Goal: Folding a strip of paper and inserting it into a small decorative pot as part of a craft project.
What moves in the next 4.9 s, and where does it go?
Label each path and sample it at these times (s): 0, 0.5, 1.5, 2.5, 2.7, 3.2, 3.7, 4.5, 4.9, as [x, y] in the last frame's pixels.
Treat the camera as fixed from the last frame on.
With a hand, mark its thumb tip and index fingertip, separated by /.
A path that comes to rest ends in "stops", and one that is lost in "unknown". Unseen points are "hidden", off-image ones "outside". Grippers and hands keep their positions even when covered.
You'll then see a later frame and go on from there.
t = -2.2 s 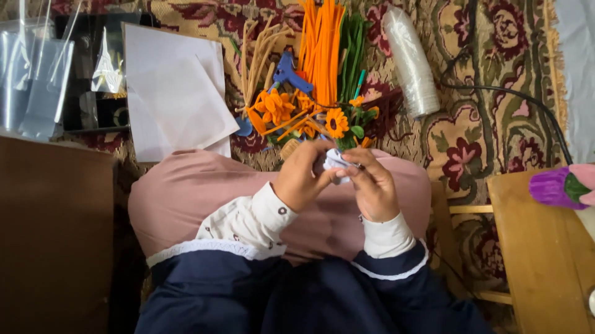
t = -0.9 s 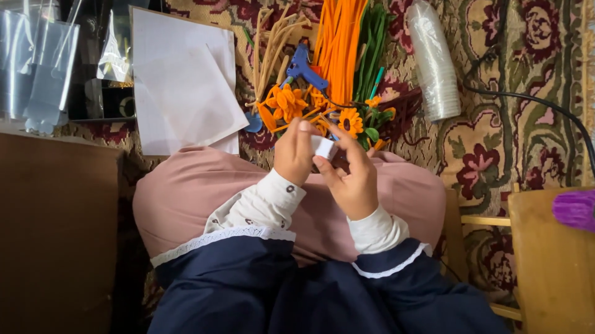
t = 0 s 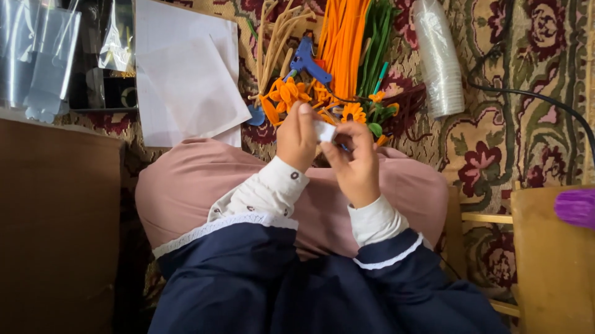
folded white paper strip: [324, 132] [351, 123] [344, 154] [355, 167] [356, 166] [356, 168] [359, 167] [355, 172] [354, 163]
small tan woven pot: hidden [328, 155] [343, 144] [356, 174] [355, 173] [356, 175] [360, 175] [356, 176] [352, 168]
left hand: [305, 105]/[318, 120] [330, 150]/[317, 121] [336, 144]/[344, 124] [348, 168]/[353, 136] [349, 167]/[353, 136] [351, 167]/[354, 138] [355, 170]/[352, 137] [355, 166]/[355, 140] [345, 154]/[339, 138]
right hand: [324, 144]/[338, 130] [353, 132]/[361, 116] [336, 166]/[342, 146] [366, 172]/[366, 144] [363, 169]/[365, 144] [367, 165]/[365, 144] [362, 167]/[363, 141] [368, 170]/[360, 142] [366, 168]/[359, 136]

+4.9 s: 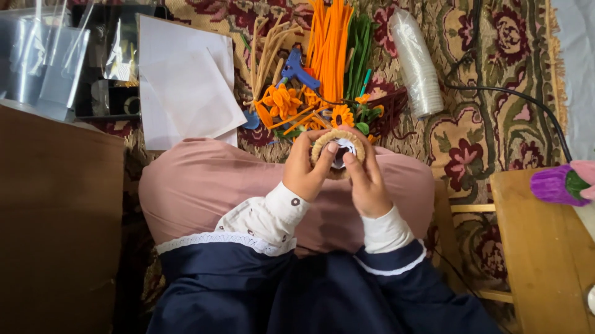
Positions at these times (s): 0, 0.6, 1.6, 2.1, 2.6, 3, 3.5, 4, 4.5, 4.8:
folded white paper strip: [341, 153] [335, 152] [332, 150] [326, 155] [322, 159] [329, 149] [323, 146] [328, 147] [325, 147] [319, 145]
small tan woven pot: [337, 153] [333, 153] [329, 151] [324, 152] [321, 152] [327, 148] [322, 146] [326, 148] [323, 148] [319, 145]
left hand: [332, 146]/[326, 134] [336, 148]/[331, 134] [328, 145]/[325, 124] [327, 145]/[322, 132] [325, 144]/[318, 130] [327, 141]/[319, 117] [318, 138]/[314, 128] [322, 141]/[315, 126] [320, 143]/[315, 128] [320, 143]/[316, 122]
right hand: [350, 154]/[343, 127] [344, 157]/[334, 125] [338, 151]/[335, 121] [333, 146]/[322, 128] [330, 148]/[317, 130] [339, 141]/[326, 119] [337, 154]/[332, 118] [333, 156]/[324, 124] [332, 152]/[324, 123] [327, 145]/[320, 123]

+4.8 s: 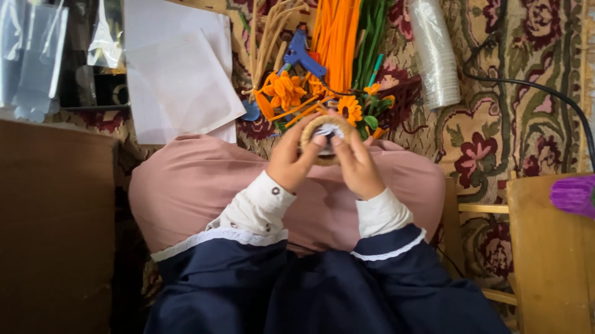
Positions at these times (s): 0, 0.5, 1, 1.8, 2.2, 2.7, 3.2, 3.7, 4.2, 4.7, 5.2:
folded white paper strip: [326, 139] [238, 85] [222, 87] [265, 95] [277, 96] [316, 114] hidden hidden hidden hidden hidden
small tan woven pot: [326, 139] [235, 85] [220, 87] [263, 95] [275, 97] [313, 114] [325, 119] [335, 123] [335, 124] [335, 124] [326, 127]
green coiled pipe-cleaner disc: hidden hidden [366, 140] [366, 140] [362, 135] [342, 107] [326, 115] [336, 122] [336, 123] [335, 124] [326, 131]
left hand: [328, 138]/[323, 112] [221, 81]/[222, 63] [205, 84]/[198, 70] [251, 91]/[247, 72] [267, 92]/[263, 76] [303, 105]/[314, 94] [302, 112]/[314, 97] [324, 123]/[325, 94] stops
right hand: [335, 140]/[328, 114] [348, 114]/[346, 110] [290, 169]/[288, 160] [376, 142]/[375, 137] [361, 144]/[371, 137] [358, 122]/[358, 96] [330, 136]/[324, 111] [341, 124]/[348, 91] [343, 121]/[339, 93] [338, 119]/[337, 97] [337, 123]/[328, 103]

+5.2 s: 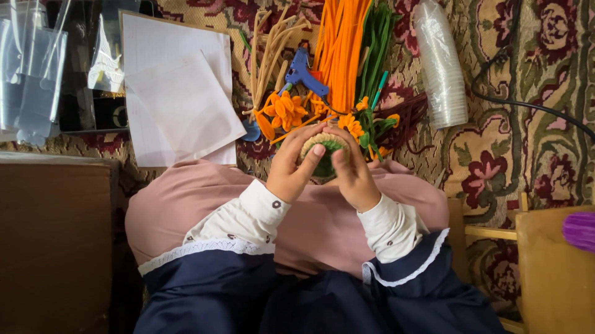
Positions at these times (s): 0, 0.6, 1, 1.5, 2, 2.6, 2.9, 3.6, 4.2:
small tan woven pot: [325, 155] [325, 156] [323, 150] [333, 155] [335, 153] [332, 145] [338, 141] [333, 145] [332, 150]
green coiled pipe-cleaner disc: [325, 159] [324, 162] [324, 152] [331, 150] [330, 139] [326, 121] [302, 118] hidden hidden
left hand: [322, 147]/[324, 124] [324, 145]/[323, 124] [319, 140]/[317, 118] [343, 165]/[329, 127] [339, 156]/[335, 138] [312, 139]/[328, 121] [290, 132]/[298, 116] [314, 138]/[313, 131] [305, 136]/[301, 130]
right hand: [337, 152]/[328, 129] [334, 148]/[327, 131] [324, 148]/[322, 123] [344, 130]/[327, 122] [345, 122]/[342, 117] [349, 123]/[338, 120] [357, 123]/[343, 121] [345, 129]/[340, 120] [372, 122]/[335, 121]

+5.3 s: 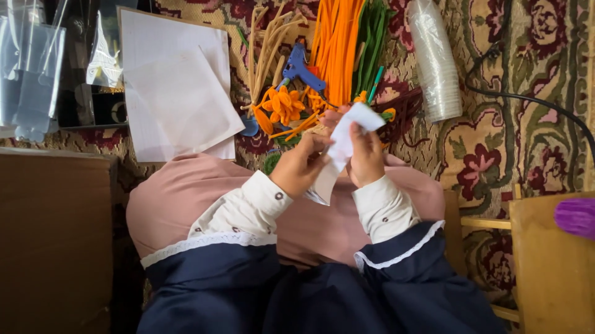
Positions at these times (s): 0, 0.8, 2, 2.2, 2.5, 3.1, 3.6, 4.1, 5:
folded white paper strip: [342, 147] [381, 143] [394, 178] [394, 178] [391, 183] [386, 186] [410, 141] [390, 121] [381, 140]
left hand: [332, 159]/[332, 141] [352, 166]/[337, 164] [359, 201]/[349, 193] [363, 205]/[352, 198] [362, 206]/[353, 198] [362, 207]/[354, 198] [356, 191]/[341, 191] [348, 184]/[338, 190] [350, 195]/[337, 201]
right hand: [355, 124]/[344, 106] [399, 136]/[384, 120] [428, 156]/[406, 149] [433, 148]/[403, 144] [447, 146]/[414, 152] [434, 123]/[416, 148] [418, 140]/[391, 145] [378, 164]/[346, 146] [380, 146]/[372, 160]

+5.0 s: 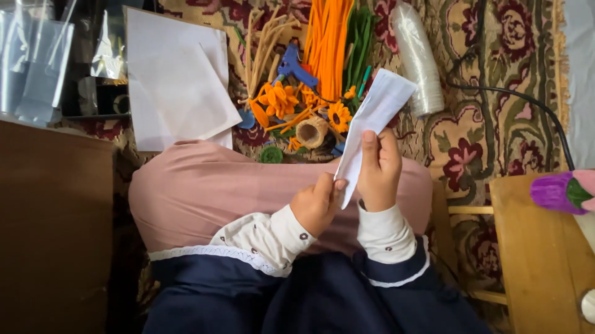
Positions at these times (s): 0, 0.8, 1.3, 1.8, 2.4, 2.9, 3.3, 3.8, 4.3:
folded white paper strip: [368, 128] [333, 154] [329, 151] [322, 141] [338, 173] [337, 188] [339, 195] [337, 185] [346, 209]
left hand: [343, 183]/[331, 190] [332, 119]/[317, 132] [328, 117]/[316, 130] [317, 105]/[309, 119] [348, 136]/[331, 146] [347, 152]/[331, 156] [351, 158]/[338, 161] [341, 148]/[330, 147] [335, 152]/[346, 140]
right hand: [367, 130]/[361, 145] [338, 153]/[334, 164] [334, 164]/[337, 188] [337, 178]/[329, 190] [356, 147]/[352, 142] [358, 141]/[358, 149] [368, 132]/[360, 130] [353, 156]/[348, 142] [354, 151]/[357, 145]

